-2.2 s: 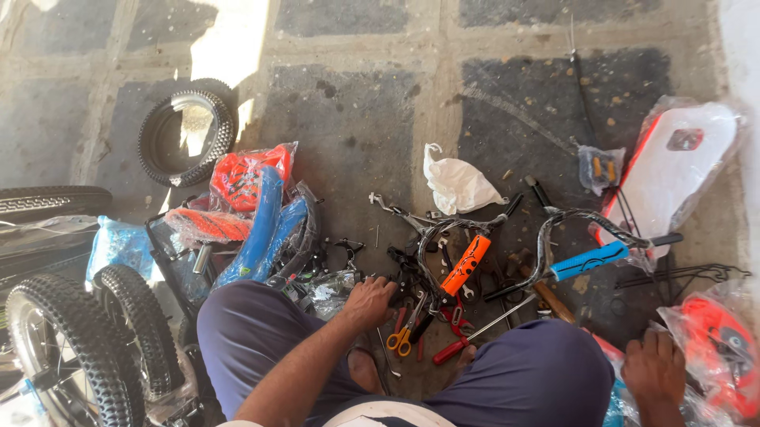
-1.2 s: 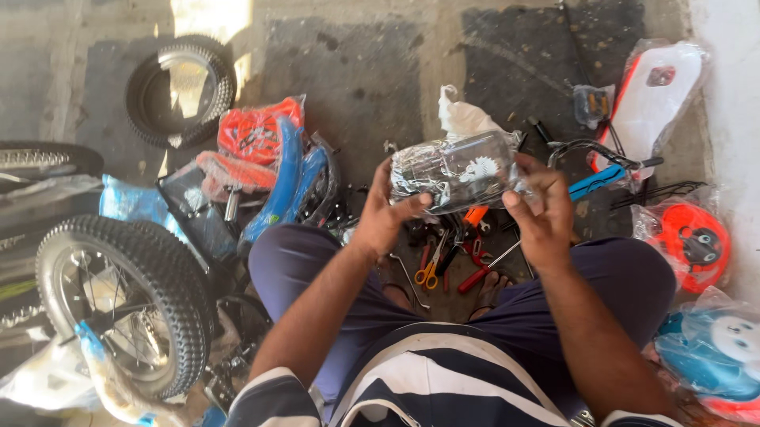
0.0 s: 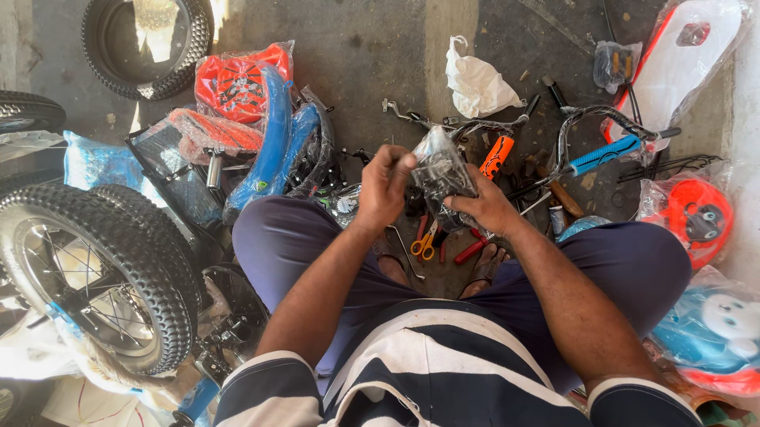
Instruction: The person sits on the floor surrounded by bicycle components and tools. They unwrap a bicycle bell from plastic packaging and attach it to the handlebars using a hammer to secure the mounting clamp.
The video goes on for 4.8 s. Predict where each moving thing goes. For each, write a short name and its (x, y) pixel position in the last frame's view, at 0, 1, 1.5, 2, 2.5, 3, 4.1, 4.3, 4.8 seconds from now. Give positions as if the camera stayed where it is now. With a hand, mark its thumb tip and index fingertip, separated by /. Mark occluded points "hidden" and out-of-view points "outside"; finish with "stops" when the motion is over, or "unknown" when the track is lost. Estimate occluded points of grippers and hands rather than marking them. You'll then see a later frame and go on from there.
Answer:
clear plastic bottle bag: (439, 166) (427, 165) (418, 172) (411, 162) (426, 134) (462, 156) (462, 178) (460, 175) (429, 167)
left hand: (411, 159)/(408, 161) (439, 183)/(410, 165) (366, 126)/(362, 123) (384, 133)/(381, 125) (422, 200)/(404, 155) (428, 230)/(409, 171) (412, 196)/(394, 161) (394, 176)/(393, 167) (367, 165)/(365, 165)
right hand: (448, 203)/(450, 173) (439, 199)/(445, 163) (450, 199)/(444, 169) (462, 205)/(444, 174) (469, 184)/(451, 167) (510, 158)/(509, 145) (465, 197)/(476, 154) (468, 200)/(477, 155) (506, 168)/(513, 148)

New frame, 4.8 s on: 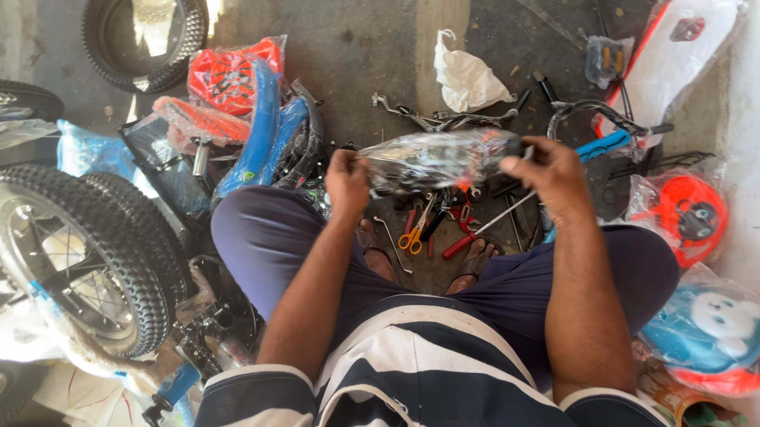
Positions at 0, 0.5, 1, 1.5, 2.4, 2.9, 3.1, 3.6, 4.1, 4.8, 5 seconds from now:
dark transparent water bottle: (445, 163) (488, 196) (461, 148) (427, 166) (421, 171) (431, 195) (430, 173) (486, 143) (410, 155) (434, 186) (443, 194)
clear plastic bottle bag: (427, 161) (420, 189) (427, 208) stops
black bottle cap: (513, 152) (533, 176) (509, 150) (471, 173) (503, 173) (446, 160) (428, 125) (411, 111) (391, 93) (432, 128) (456, 144)
left hand: (366, 160)/(364, 159) (375, 185)/(372, 176) (392, 142)/(391, 132) (414, 138)/(412, 139) (399, 135)/(407, 143) (420, 150)/(429, 158) (418, 137)/(418, 136) (473, 193)/(483, 174) (410, 135)/(395, 116) (422, 161)/(424, 147) (447, 184)/(445, 160)
right hand: (506, 165)/(514, 145) (533, 166)/(530, 170) (527, 141)/(514, 140) (470, 178)/(472, 155) (477, 186)/(495, 150) (439, 185)/(456, 145) (477, 167)/(466, 155) (476, 153)/(456, 148) (464, 176)/(458, 169) (493, 168)/(504, 169) (477, 137)/(458, 136)

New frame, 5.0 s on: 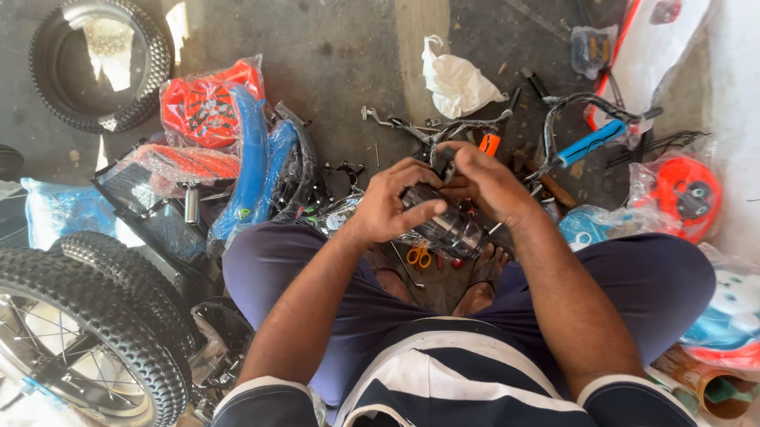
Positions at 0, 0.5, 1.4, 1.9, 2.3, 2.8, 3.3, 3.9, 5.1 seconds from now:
dark transparent water bottle: (439, 221) (415, 160) (408, 165) (389, 134) (376, 137) (428, 195) (431, 177) (502, 135) (435, 160)
clear plastic bottle bag: (416, 241) (416, 241) (432, 233) (435, 186) (490, 155) (434, 144) (415, 124) (346, 98) (372, 137)
black bottle cap: (444, 163) (500, 165) (496, 205) (494, 227) (535, 213) (503, 186) (485, 224) (527, 205) (477, 216)
left hand: (442, 210)/(436, 185) (383, 138)/(385, 135) (382, 141)/(377, 141) (343, 121)/(356, 122) (321, 126)/(345, 121) (410, 165)/(422, 140) (405, 142)/(410, 131) (270, 120)/(308, 100) (384, 155)/(348, 125)
right hand: (465, 155)/(445, 153) (510, 169)/(502, 138) (380, 270)/(366, 250) (484, 232)/(464, 187) (541, 213)/(518, 151) (513, 173)/(483, 137) (453, 217)/(474, 150) (521, 180)/(550, 137) (462, 195)/(480, 159)

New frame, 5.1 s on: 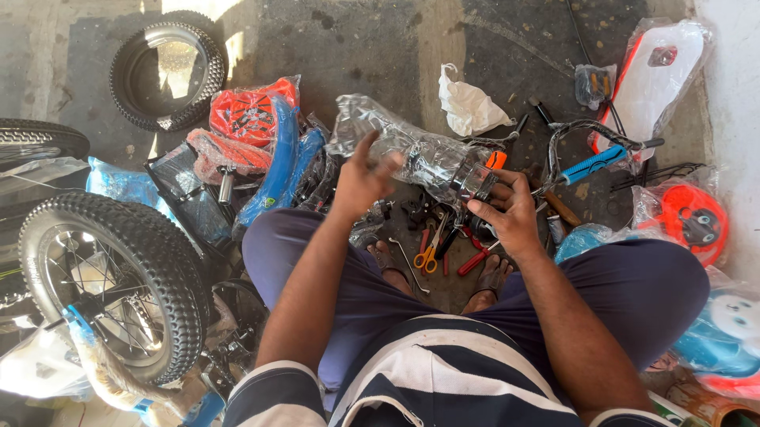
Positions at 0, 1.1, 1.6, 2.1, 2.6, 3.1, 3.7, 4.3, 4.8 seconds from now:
dark transparent water bottle: (449, 170) (445, 188) (457, 185) (451, 203) (447, 204) (407, 273) (380, 306) (406, 286) (414, 280)
clear plastic bottle bag: (392, 142) (394, 161) (407, 165) (437, 200) (452, 194) (395, 246) (375, 300) (398, 276) (404, 281)
black bottle cap: (484, 225) (488, 234) (508, 235) (499, 233) (488, 231) hidden hidden (429, 304) hidden
left hand: (402, 160)/(370, 132) (437, 212)/(443, 158) (451, 212)/(458, 194) (447, 194)/(448, 184) (422, 173)/(424, 170) (398, 291)/(390, 239) (391, 325)/(381, 291) (413, 309)/(397, 283) (424, 325)/(402, 241)
right hand: (472, 204)/(491, 173) (465, 204)/(487, 194) (472, 200)/(501, 175) (475, 204)/(498, 160) (462, 227)/(490, 166) (406, 251)/(396, 249) (382, 333)/(375, 277) (415, 332)/(423, 306) (417, 235)/(419, 250)

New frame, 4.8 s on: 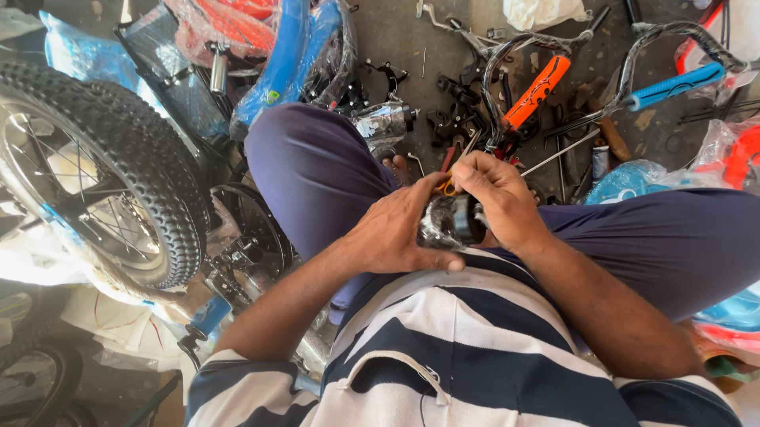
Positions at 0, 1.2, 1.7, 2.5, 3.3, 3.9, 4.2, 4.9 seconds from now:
dark transparent water bottle: (451, 222) (433, 247) (440, 238) (464, 227) (478, 229) (397, 114) (367, 135) (385, 113)
clear plastic bottle bag: (439, 222) (431, 242) (438, 237) (467, 225) (482, 223) (395, 114) (369, 136) (387, 114)
black bottle cap: hidden (469, 239) (470, 228) (469, 217) (480, 223) (417, 121) (410, 115) (394, 103)
handlebar with orange pad: (536, 91) (536, 91) (536, 91) (536, 91) (536, 91) (536, 91) (533, 99) (546, 105)
left hand: (457, 272)/(443, 175) (454, 272)/(462, 225) (459, 266)/(460, 218) (466, 263)/(463, 207) (468, 257)/(459, 207) (406, 148)/(406, 93) (382, 146)/(375, 103) (474, 121)/(447, 109)
right hand: (463, 170)/(459, 188) (445, 247)/(457, 212) (446, 231)/(466, 202) (447, 217)/(472, 200) (457, 228)/(474, 206) (540, 102)/(556, 105) (522, 135)/(533, 137) (523, 113)/(527, 116)

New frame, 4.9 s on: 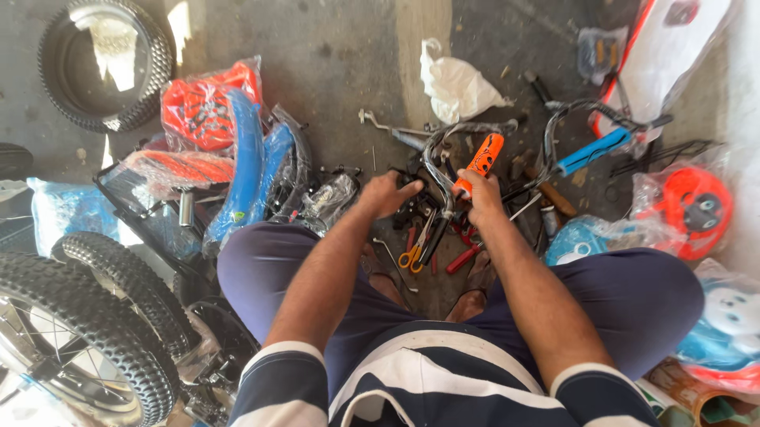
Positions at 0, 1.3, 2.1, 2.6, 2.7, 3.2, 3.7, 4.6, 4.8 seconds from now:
handlebar with orange pad: (477, 164) (524, 281) (521, 280) (527, 275) (525, 277) (523, 275) (512, 277) (511, 274) (504, 277)
left hand: (420, 186)/(395, 178) (404, 160)/(371, 103) (404, 132)/(396, 135) (425, 142)/(411, 110) (429, 130)/(417, 104) (433, 162)/(430, 164) (432, 159)/(416, 147) (433, 145)/(423, 143) (416, 139)/(408, 144)
right hand: (462, 171)/(467, 172) (469, 174)/(466, 156) (457, 198)/(454, 179) (464, 189)/(464, 168) (460, 192)/(460, 171) (462, 183)/(460, 164) (460, 178)/(464, 161) (455, 172)/(464, 161) (445, 177)/(452, 165)

